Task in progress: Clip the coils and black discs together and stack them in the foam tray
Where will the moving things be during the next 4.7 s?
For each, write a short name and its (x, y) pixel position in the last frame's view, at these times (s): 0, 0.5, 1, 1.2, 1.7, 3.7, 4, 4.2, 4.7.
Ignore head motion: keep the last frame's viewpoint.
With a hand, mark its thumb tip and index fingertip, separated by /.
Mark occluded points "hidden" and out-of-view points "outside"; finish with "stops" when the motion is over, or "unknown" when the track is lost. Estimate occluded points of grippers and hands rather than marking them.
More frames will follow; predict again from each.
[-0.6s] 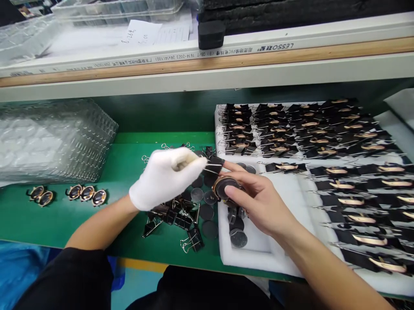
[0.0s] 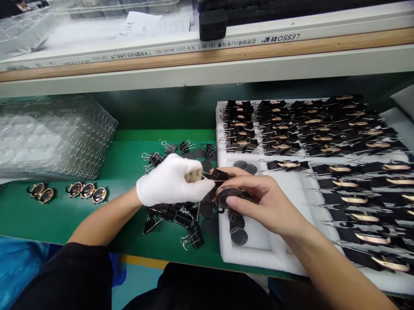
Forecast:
copper coil with black disc: (230, 197) (241, 183) (242, 185) (243, 189) (283, 200) hidden hidden hidden hidden
black binder clip: (219, 176) (222, 181) (224, 182) (223, 184) (266, 199) hidden hidden hidden hidden
copper coil ring: (100, 195) (100, 195) (100, 195) (100, 195) (100, 195) (84, 217) (107, 216) (112, 205) (196, 172)
black disc: hidden hidden hidden hidden hidden hidden (245, 195) (225, 193) (210, 175)
left hand: (222, 183)/(202, 185) (225, 182)/(205, 190) (227, 185)/(208, 193) (222, 189)/(210, 195) (225, 218)/(239, 191) (131, 200)/(118, 196) (148, 204)/(139, 197) (149, 195)/(145, 193) (226, 160)/(237, 154)
right hand: (241, 197)/(235, 194) (246, 186)/(245, 182) (247, 191)/(246, 185) (259, 197)/(247, 179) (309, 213)/(291, 196) unknown

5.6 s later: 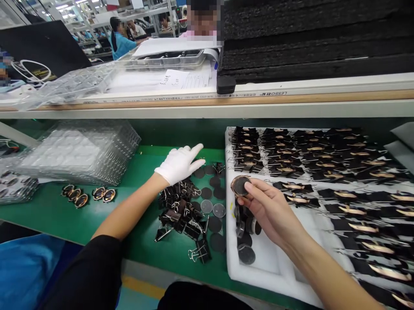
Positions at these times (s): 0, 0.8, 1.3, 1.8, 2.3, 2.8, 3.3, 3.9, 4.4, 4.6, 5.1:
copper coil ring: (241, 186) (229, 209) (242, 186) (250, 179) (251, 179) (253, 179) (261, 179) (245, 190) (239, 200) (241, 197) (249, 200)
black disc: (241, 186) (229, 212) (241, 186) (247, 179) (247, 179) (251, 178) (262, 179) (244, 190) (239, 201) (242, 197) (249, 202)
black binder clip: hidden (231, 191) (226, 180) (234, 179) (234, 180) (238, 181) (262, 191) (247, 206) (253, 204) (256, 204) (262, 203)
black binder clip: hidden hidden hidden hidden hidden hidden (191, 168) (211, 161) (230, 193) (232, 190) (238, 198)
left hand: (218, 162)/(215, 150) (238, 203)/(224, 188) (232, 184)/(214, 186) (243, 185)/(225, 195) (243, 184)/(228, 196) (242, 185)/(235, 195) (209, 177)/(199, 171) (220, 161)/(211, 164) (238, 203)/(218, 198) (234, 192)/(216, 194) (240, 201)/(219, 202)
right hand: (260, 183)/(255, 186) (246, 211)/(240, 208) (262, 184)/(256, 183) (266, 179)/(260, 179) (265, 179)/(257, 178) (268, 178)/(264, 178) (274, 171)/(274, 180) (257, 191)/(253, 190) (250, 204)/(248, 200) (255, 199)/(252, 195) (257, 210)/(256, 205)

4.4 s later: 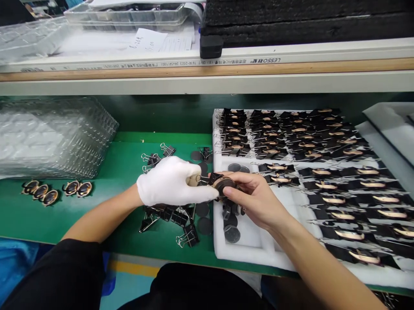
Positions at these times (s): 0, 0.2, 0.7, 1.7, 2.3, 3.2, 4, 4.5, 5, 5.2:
copper coil ring: (223, 186) (227, 183) (235, 186) (263, 189) (275, 183) hidden (288, 196) stops
black disc: (224, 187) (227, 183) (235, 188) hidden hidden hidden hidden hidden hidden hidden
black binder clip: (239, 190) (242, 189) (247, 187) (292, 192) hidden hidden hidden hidden hidden hidden
black binder clip: (214, 180) (217, 177) (222, 185) (248, 190) (261, 183) hidden hidden (274, 196) stops
copper coil ring: (85, 189) (85, 189) (85, 189) hidden hidden (72, 204) (93, 204) (136, 190) (214, 176) (217, 177)
black disc: hidden hidden hidden hidden hidden hidden hidden (203, 199) (216, 172) (218, 176)
left hand: (224, 189)/(203, 186) (219, 179)/(201, 181) (225, 187)/(203, 190) (226, 196)/(237, 177) (225, 198)/(233, 187) (110, 196)/(82, 191) (127, 199)/(118, 201) (147, 189)/(149, 192) (226, 169)/(219, 180) (219, 163)/(218, 162)
right hand: (235, 190)/(233, 185) (241, 184)/(238, 180) (243, 195)/(242, 190) (288, 200)/(280, 192) (306, 191)/(300, 180) unknown

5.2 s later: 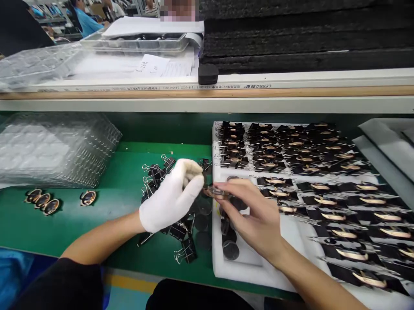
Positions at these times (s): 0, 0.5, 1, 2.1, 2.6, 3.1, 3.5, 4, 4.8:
copper coil ring: (215, 192) (210, 196) (218, 203) (220, 213) (234, 197) (264, 184) (246, 182) (228, 193) (229, 194)
black disc: (217, 191) (210, 196) (219, 203) (221, 216) (234, 198) (264, 184) (247, 182) (229, 193) (229, 194)
black binder clip: hidden hidden (167, 166) (213, 197) (218, 200) (259, 199) (247, 196) (229, 210) (230, 211)
black binder clip: hidden hidden hidden hidden hidden hidden (172, 170) (184, 163) (192, 161)
left hand: (217, 178)/(217, 176) (224, 195)/(231, 182) (184, 155)/(173, 161) (217, 208)/(195, 206) (219, 207)/(197, 210) (191, 157)/(182, 164) (188, 164)/(176, 170) (198, 162)/(183, 166) (201, 161)/(194, 164)
right hand: (238, 199)/(232, 190) (226, 207)/(227, 178) (232, 202)/(228, 200) (234, 212)/(231, 207) (244, 198)/(241, 196) (272, 186)/(268, 186) (260, 180)/(254, 184) (241, 193)/(233, 198) (241, 193)/(235, 199)

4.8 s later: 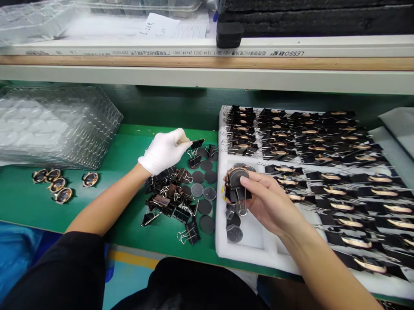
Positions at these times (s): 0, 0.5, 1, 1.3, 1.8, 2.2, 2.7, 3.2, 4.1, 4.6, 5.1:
copper coil ring: (238, 177) (234, 185) (232, 191) (245, 182) (253, 202) (247, 203) (243, 188) (256, 212) hidden hidden hidden
black disc: (239, 177) (234, 186) (233, 192) (246, 182) (253, 204) (248, 206) hidden hidden hidden hidden hidden
black binder clip: (239, 194) (230, 200) (233, 207) (248, 198) (270, 197) (265, 200) (262, 192) (269, 227) hidden hidden hidden
black binder clip: (197, 145) (221, 174) (221, 183) (218, 175) (234, 207) (234, 209) (228, 186) (240, 205) hidden hidden hidden
left hand: (206, 144)/(199, 148) (226, 162)/(215, 170) (230, 197)/(204, 189) (221, 185)/(198, 185) (231, 215)/(208, 212) (232, 219)/(209, 218) (235, 206)/(240, 177) (263, 215)/(253, 218) (316, 215)/(311, 202) (304, 208)/(291, 203) (307, 207)/(294, 203)
right hand: (253, 176)/(244, 183) (251, 188)/(238, 185) (246, 192)/(233, 193) (258, 185)/(243, 185) (267, 208)/(260, 201) (263, 214)/(256, 206) (261, 194)/(260, 191) (282, 246)/(270, 242) (285, 249)/(278, 243) (283, 248)/(274, 244) (279, 246)/(273, 242)

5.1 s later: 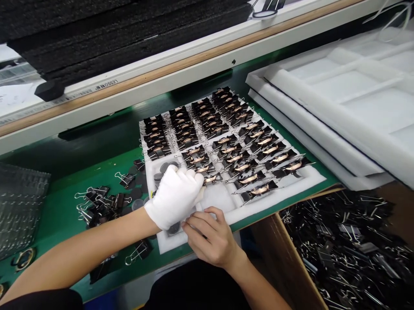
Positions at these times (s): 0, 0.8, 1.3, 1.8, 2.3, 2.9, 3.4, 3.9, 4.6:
copper coil ring: hidden hidden hidden hidden hidden hidden hidden outside (73, 216)
left hand: (215, 185)/(208, 186) (214, 185)/(205, 185) (222, 177)/(210, 174) (216, 171)/(221, 170) (218, 171)/(220, 172) (158, 181)/(160, 173) outside (66, 270)/(41, 274) (86, 206)/(102, 189)
right hand: (206, 227)/(198, 228) (253, 173)/(249, 172) (251, 176)/(240, 169) (255, 173)/(239, 169) (255, 172)/(245, 170) (236, 173)/(231, 168) unknown

